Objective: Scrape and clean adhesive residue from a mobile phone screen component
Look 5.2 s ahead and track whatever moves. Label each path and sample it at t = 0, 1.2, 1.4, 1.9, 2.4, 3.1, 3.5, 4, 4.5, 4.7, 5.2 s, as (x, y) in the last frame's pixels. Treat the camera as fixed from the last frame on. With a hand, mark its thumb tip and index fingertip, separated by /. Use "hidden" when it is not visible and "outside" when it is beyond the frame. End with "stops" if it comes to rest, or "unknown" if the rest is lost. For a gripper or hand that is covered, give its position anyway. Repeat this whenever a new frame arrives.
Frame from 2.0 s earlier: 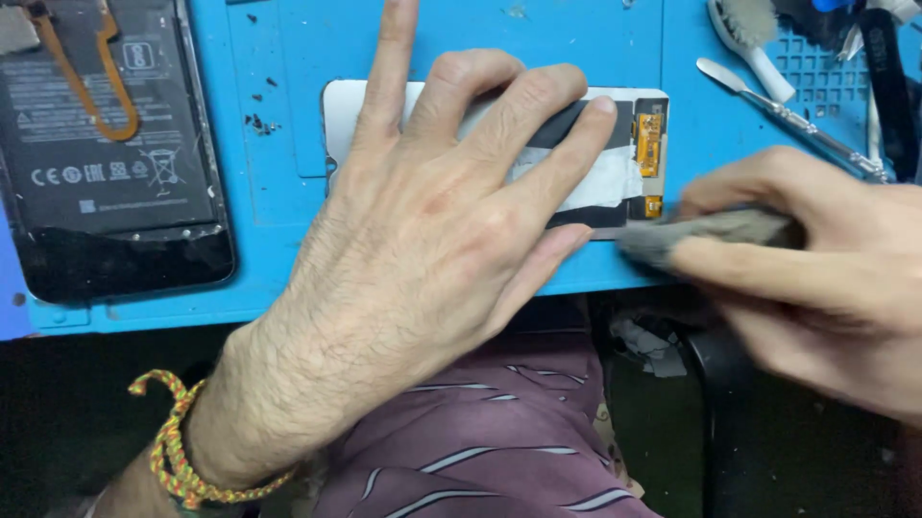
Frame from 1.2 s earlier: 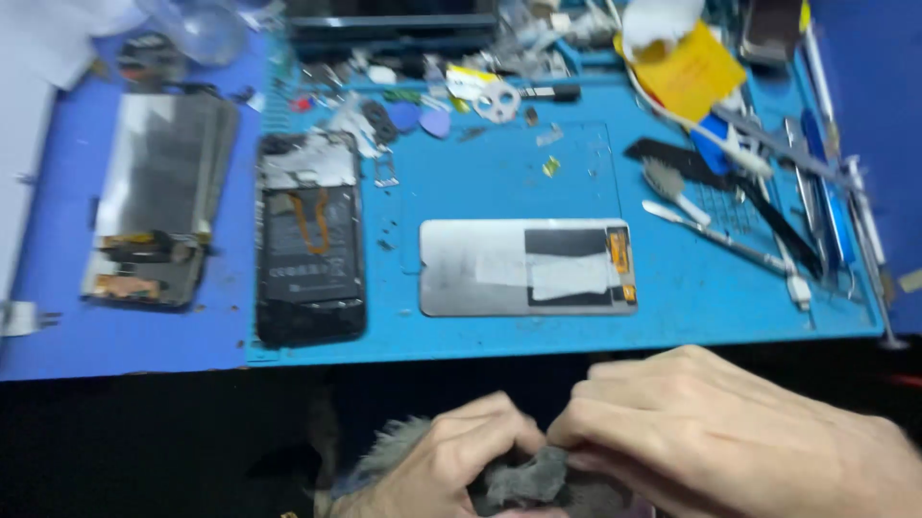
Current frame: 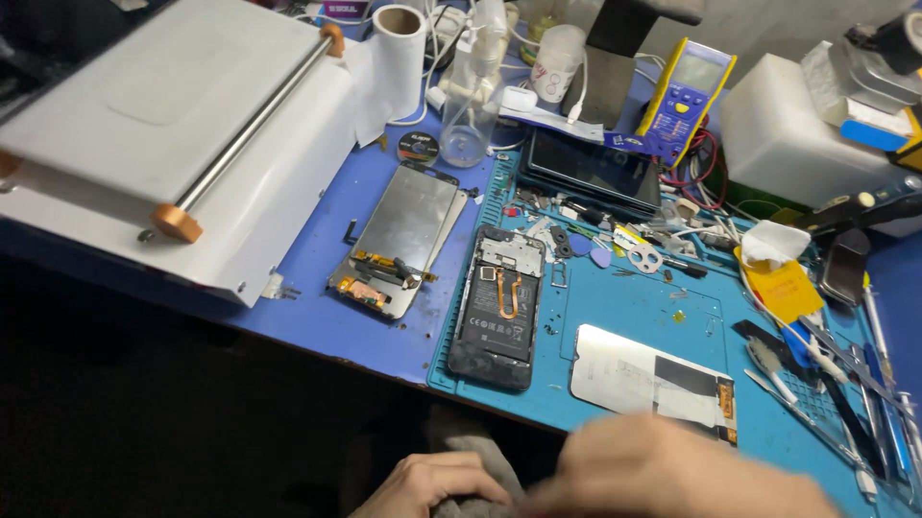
grey cleaning cloth: (473, 508) (130, 493) (135, 493) (168, 483) (230, 487) outside outside (771, 470) (775, 471) (760, 463) (759, 465)
clear spray bottle: (470, 101) (335, 516) (353, 470) (454, 98) (313, 211) hidden hidden hidden hidden hidden hidden
left hand: (496, 516)/(506, 503) (101, 486)/(112, 405) (107, 482)/(122, 399) (143, 489)/(179, 395) (183, 447)/(242, 387) outside outside (684, 444)/(679, 402) (660, 419)/(678, 403) stops
right hand: (579, 467)/(544, 417) outside outside/(292, 406) (454, 19)/outside (344, 310)/(360, 220) outside outside (796, 511)/(761, 459) (794, 499)/(734, 462) (777, 490)/(726, 455) (742, 468)/(754, 493)

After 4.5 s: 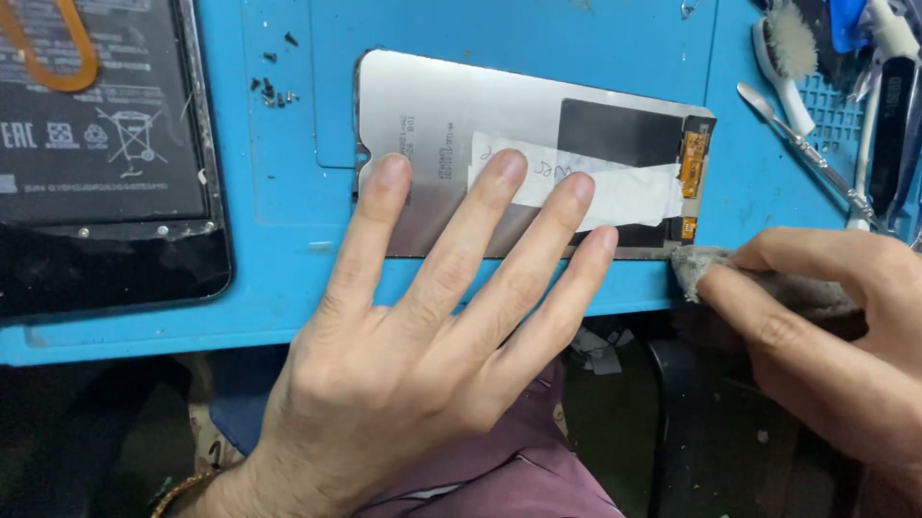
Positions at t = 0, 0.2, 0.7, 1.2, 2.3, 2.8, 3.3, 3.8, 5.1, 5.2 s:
grey cleaning cloth: (749, 279) (730, 273) (726, 274) (730, 269) (739, 265) (740, 266) (790, 299) (712, 261) (735, 264) (728, 261)
right hand: (767, 314)/(684, 274) (745, 309)/(675, 270) (696, 282)/(706, 318) (712, 274)/(679, 265) (703, 255)/(679, 258) (708, 267)/(686, 255) (801, 309)/(767, 266) (728, 307)/(686, 265) (773, 313)/(693, 262) (767, 313)/(686, 269)

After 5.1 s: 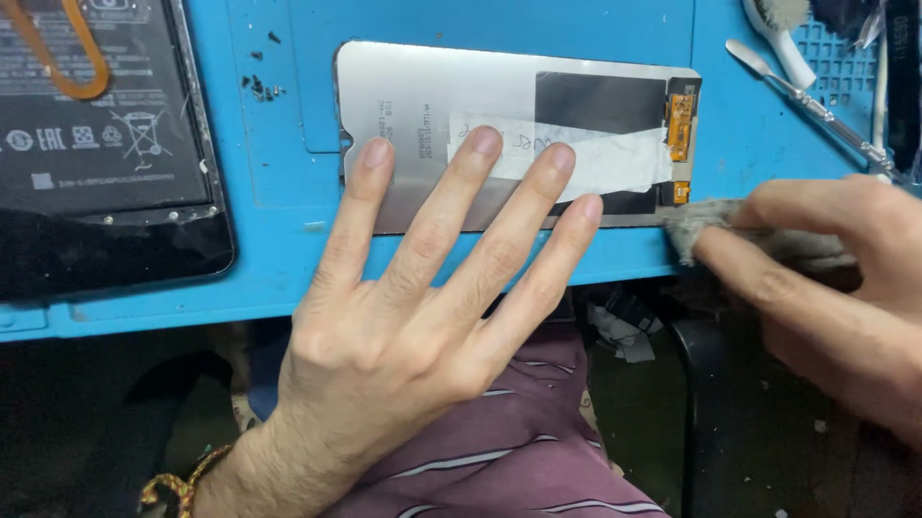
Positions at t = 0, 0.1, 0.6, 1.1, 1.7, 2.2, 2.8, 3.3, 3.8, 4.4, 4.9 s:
grey cleaning cloth: (735, 233) (727, 230) (719, 232) (707, 236) (726, 236) (717, 236) (716, 240) (697, 232) (681, 232) (672, 230) (658, 230)
left hand: (548, 248)/(589, 199) (547, 248)/(590, 198) (552, 242)/(592, 197) (548, 247)/(588, 198) (554, 252)/(591, 201) (550, 255)/(590, 202) (555, 256)/(592, 200) (549, 255)/(592, 201) (557, 257)/(603, 203) (563, 254)/(612, 200) (566, 250)/(621, 202)
right hand: (779, 282)/(689, 233) (773, 282)/(683, 241) (772, 281)/(678, 239) (758, 273)/(677, 241) (751, 283)/(676, 250) (738, 279)/(674, 237) (726, 284)/(675, 233) (718, 283)/(674, 232) (715, 301)/(670, 240) (726, 281)/(675, 244) (699, 273)/(670, 245)

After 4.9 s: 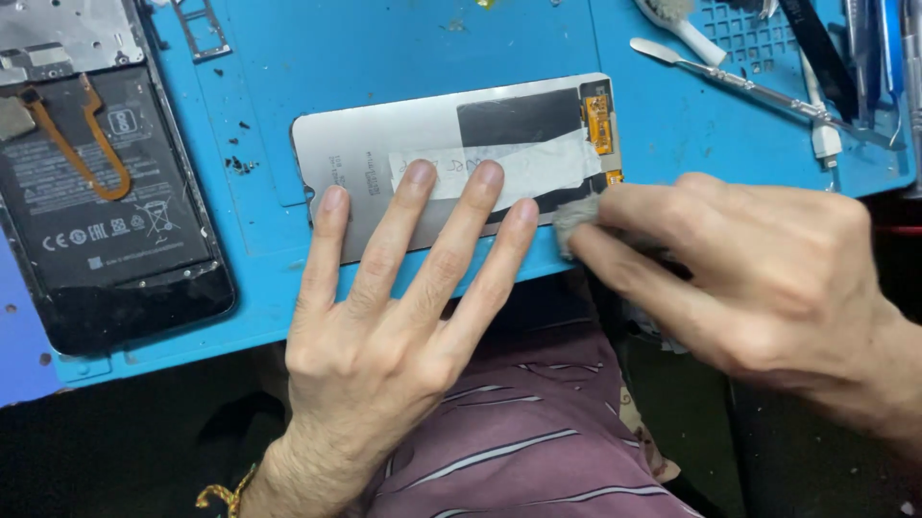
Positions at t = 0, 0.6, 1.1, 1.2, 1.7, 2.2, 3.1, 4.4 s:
grey cleaning cloth: (579, 219) (598, 436) (530, 429) (515, 403) (512, 326) (517, 310) (516, 302) (545, 408)
metal scraping spatula: (756, 91) (756, 91) (756, 91) (729, 98) (838, 105) (687, 196) (664, 196) (810, 54)
left hand: (490, 248)/(531, 201) (577, 458)/(593, 354) (534, 432)/(513, 397) (488, 375)/(502, 377) (520, 311)/(497, 299) (496, 276)/(517, 233) (500, 281)/(515, 230) (522, 382)/(497, 427)
right hand: (620, 250)/(593, 229) (636, 426)/(592, 406) (795, 53)/(817, 40) (769, 100)/(777, 85) (803, 114)/(731, 148) (696, 177)/(662, 192) (686, 164)/(660, 185) (796, 99)/(805, 30)

